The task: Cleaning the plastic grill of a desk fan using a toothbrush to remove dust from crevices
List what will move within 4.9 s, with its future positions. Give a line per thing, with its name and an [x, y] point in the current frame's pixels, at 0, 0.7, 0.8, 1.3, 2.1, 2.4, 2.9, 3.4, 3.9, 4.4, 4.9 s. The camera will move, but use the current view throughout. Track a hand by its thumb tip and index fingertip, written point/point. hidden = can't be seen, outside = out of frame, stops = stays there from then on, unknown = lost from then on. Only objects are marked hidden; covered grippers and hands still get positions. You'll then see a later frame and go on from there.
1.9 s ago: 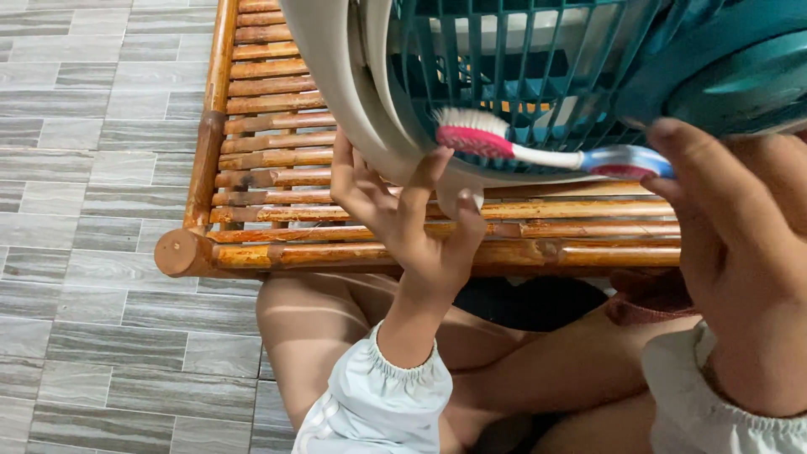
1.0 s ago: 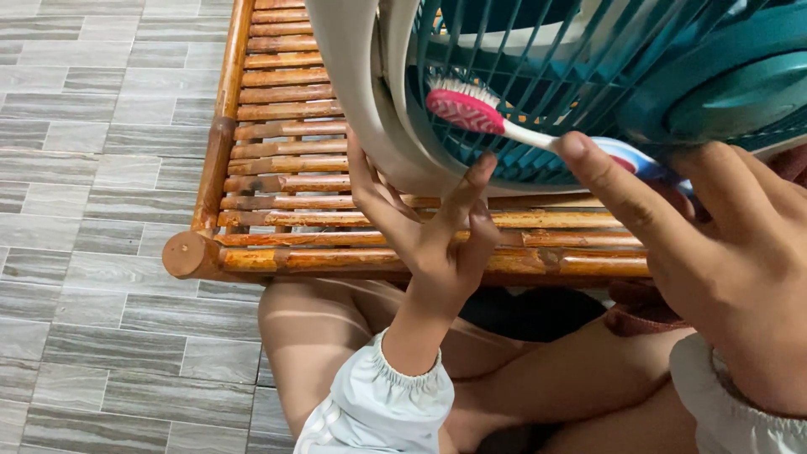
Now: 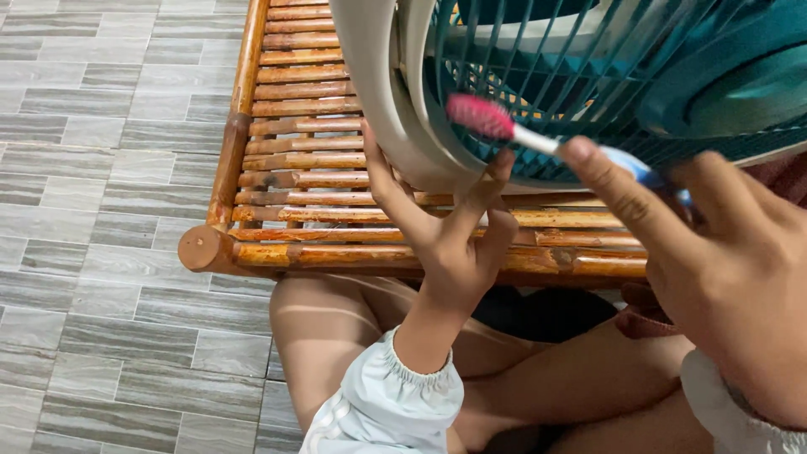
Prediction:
pink, white and blue toothbrush: [565, 150] [569, 155] [568, 147] [567, 146] [561, 151] [555, 157] [555, 157] [557, 154] [572, 162] [612, 161] [592, 173]
teal and white desk fan: [637, 63] [628, 68] [631, 67] [626, 66] [632, 67] [626, 64] [626, 65] [618, 63] [628, 63] stops
left hand: [502, 186]/[507, 157] [498, 189]/[508, 183] [495, 192]/[508, 184] [495, 190]/[507, 171] [499, 193]/[509, 185] [500, 198]/[513, 177] [501, 195]/[506, 173] [500, 197]/[509, 175] [511, 183]/[492, 161] [503, 174]/[507, 165] [485, 189]/[502, 166]
right hand: [662, 212]/[575, 139] [673, 200]/[586, 138] [667, 193]/[587, 131] [670, 199]/[589, 132] [672, 204]/[583, 132] [664, 211]/[575, 145] [661, 209]/[577, 141] [658, 209]/[579, 138] [677, 200]/[594, 146] [700, 205]/[634, 148] [695, 212]/[613, 149]

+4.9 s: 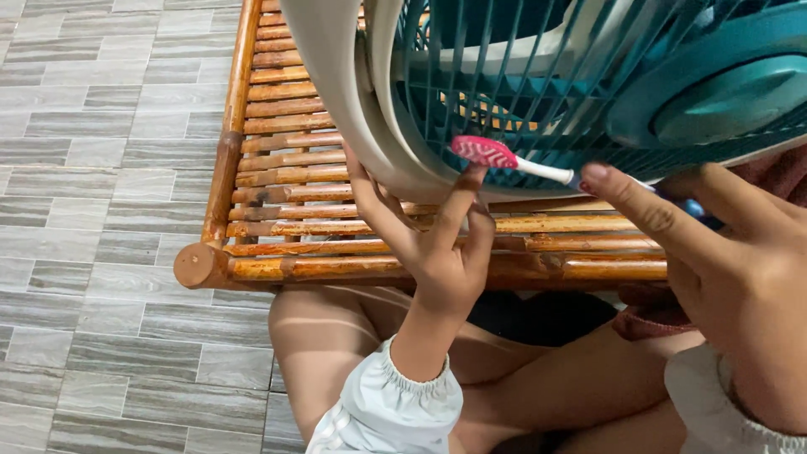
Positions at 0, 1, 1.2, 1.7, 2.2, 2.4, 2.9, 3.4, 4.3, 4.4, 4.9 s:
pink, white and blue toothbrush: [575, 179] [577, 174] [575, 198] [596, 193] [608, 189] [615, 183] [621, 181] [626, 198] [658, 202] [656, 189] [659, 187]
teal and white desk fan: [605, 69] [599, 68] [603, 66] [594, 65] [588, 66] [591, 64] [595, 67] [600, 62] [596, 60] [594, 62] [589, 65]
left hand: [471, 198]/[483, 177] [479, 199]/[490, 197] [483, 199]/[494, 193] [497, 188]/[499, 185] [493, 171]/[497, 181] [469, 176]/[477, 184] [494, 183]/[366, 156] [491, 189]/[375, 160] stops
right hand: [678, 215]/[593, 156] [635, 195]/[584, 170] [621, 228]/[581, 190] [637, 214]/[607, 184] [643, 214]/[620, 181] [647, 204]/[624, 175] [654, 196]/[630, 172] [663, 215]/[643, 188] [686, 221]/[673, 193] [682, 211]/[670, 183] [694, 204]/[675, 173]

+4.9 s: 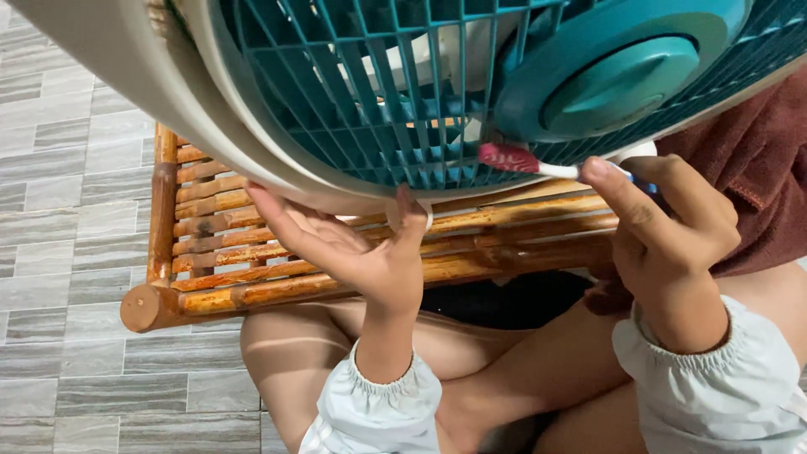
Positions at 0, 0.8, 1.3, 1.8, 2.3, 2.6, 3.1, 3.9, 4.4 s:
pink, white and blue toothbrush: [577, 173] [584, 169] [661, 194] [644, 184] [635, 182] [632, 174] [604, 204] [571, 224] [570, 218]
teal and white desk fan: [473, 63] [467, 56] [463, 48] [451, 35] [450, 33] [454, 24] [467, 24] [469, 35] [474, 35]
left hand: [407, 195]/[262, 195] [406, 194]/[263, 194] [400, 195]/[261, 195] [401, 187]/[279, 194] [402, 195]/[276, 199] [408, 194]/[274, 198] [415, 194]/[282, 200] [413, 191]/[277, 199] [414, 194]/[276, 197]
right hand: [616, 185]/[587, 158] [639, 167]/[634, 149] [690, 205]/[684, 185] [620, 215]/[616, 209] [615, 218]/[600, 225] [603, 216]/[588, 223] [550, 243]/[547, 240] [536, 261]/[534, 264] [537, 254]/[536, 258]

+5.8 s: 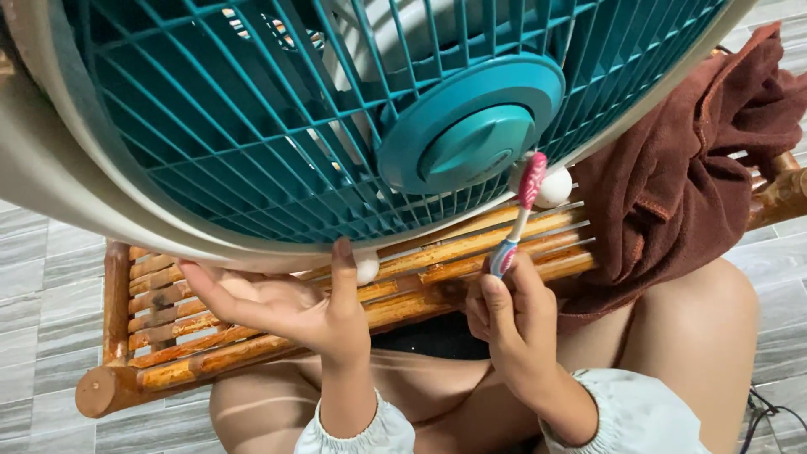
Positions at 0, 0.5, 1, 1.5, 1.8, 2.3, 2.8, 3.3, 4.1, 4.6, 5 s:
pink, white and blue toothbrush: [511, 242] [512, 225] [521, 233] [551, 216] [584, 198] [587, 205] [556, 215] [540, 225] [577, 216] [592, 218] [579, 194]
right hand: [486, 275]/[484, 280] [486, 264]/[483, 269] [505, 267]/[496, 271] [550, 249]/[547, 226] [592, 228]/[589, 201] [586, 233]/[575, 237] [549, 244]/[533, 240] [528, 259]/[517, 274] [580, 254]/[570, 252] [582, 248]/[568, 247] [571, 229]/[554, 224]

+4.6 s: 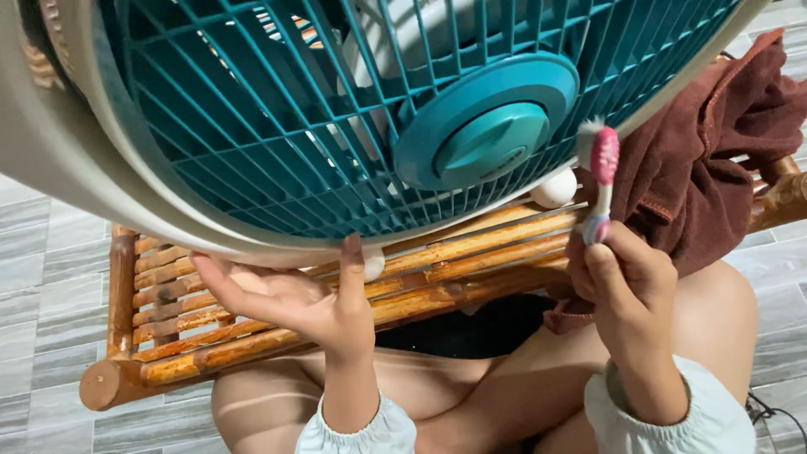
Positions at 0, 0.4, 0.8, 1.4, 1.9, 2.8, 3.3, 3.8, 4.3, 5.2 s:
pink, white and blue toothbrush: [599, 217] [587, 192] [581, 191] [585, 206] [611, 203] [611, 206] [617, 203] [613, 195] [614, 185] [627, 218]
right hand: [589, 246]/[575, 245] [579, 227]/[562, 222] [574, 232]/[550, 240] [581, 238]/[563, 241] [614, 236]/[604, 226] [619, 241]/[606, 231] [610, 234]/[595, 244] [604, 226]/[592, 240] [607, 224]/[594, 237] [642, 260]/[633, 253]

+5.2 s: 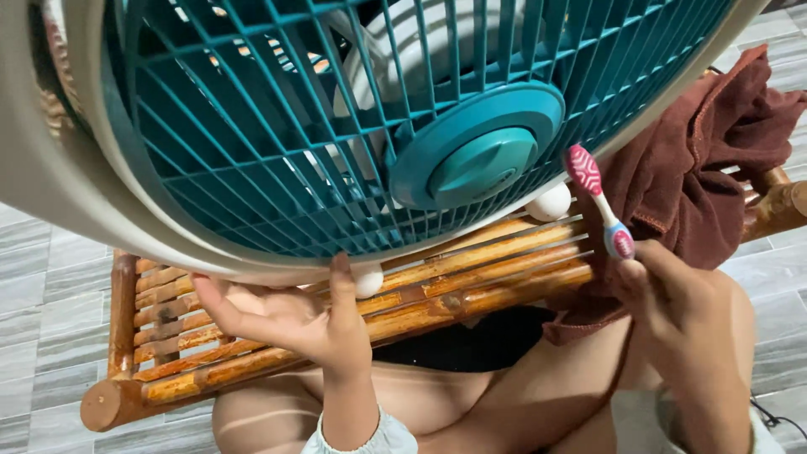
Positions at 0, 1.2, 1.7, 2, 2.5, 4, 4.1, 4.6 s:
pink, white and blue toothbrush: [613, 227] [618, 216] [631, 199] [635, 196] [623, 216] [616, 150] [617, 147] [647, 155]
teal and white desk fan: [368, 111] [364, 107] [367, 103] [367, 105] [365, 101] [360, 99] stops
left hand: [340, 254]/[201, 280] [347, 257]/[200, 280] [348, 258]/[299, 255] [348, 257]/[301, 252] [350, 249]/[286, 262] [376, 254]/[284, 256] stops
right hand: [628, 267]/[619, 261] [633, 262]/[623, 265] [636, 239]/[625, 247] [637, 222]/[620, 241] [605, 256]/[588, 262] [572, 205]/[548, 197] [566, 207]/[546, 193] [612, 206]/[582, 196]

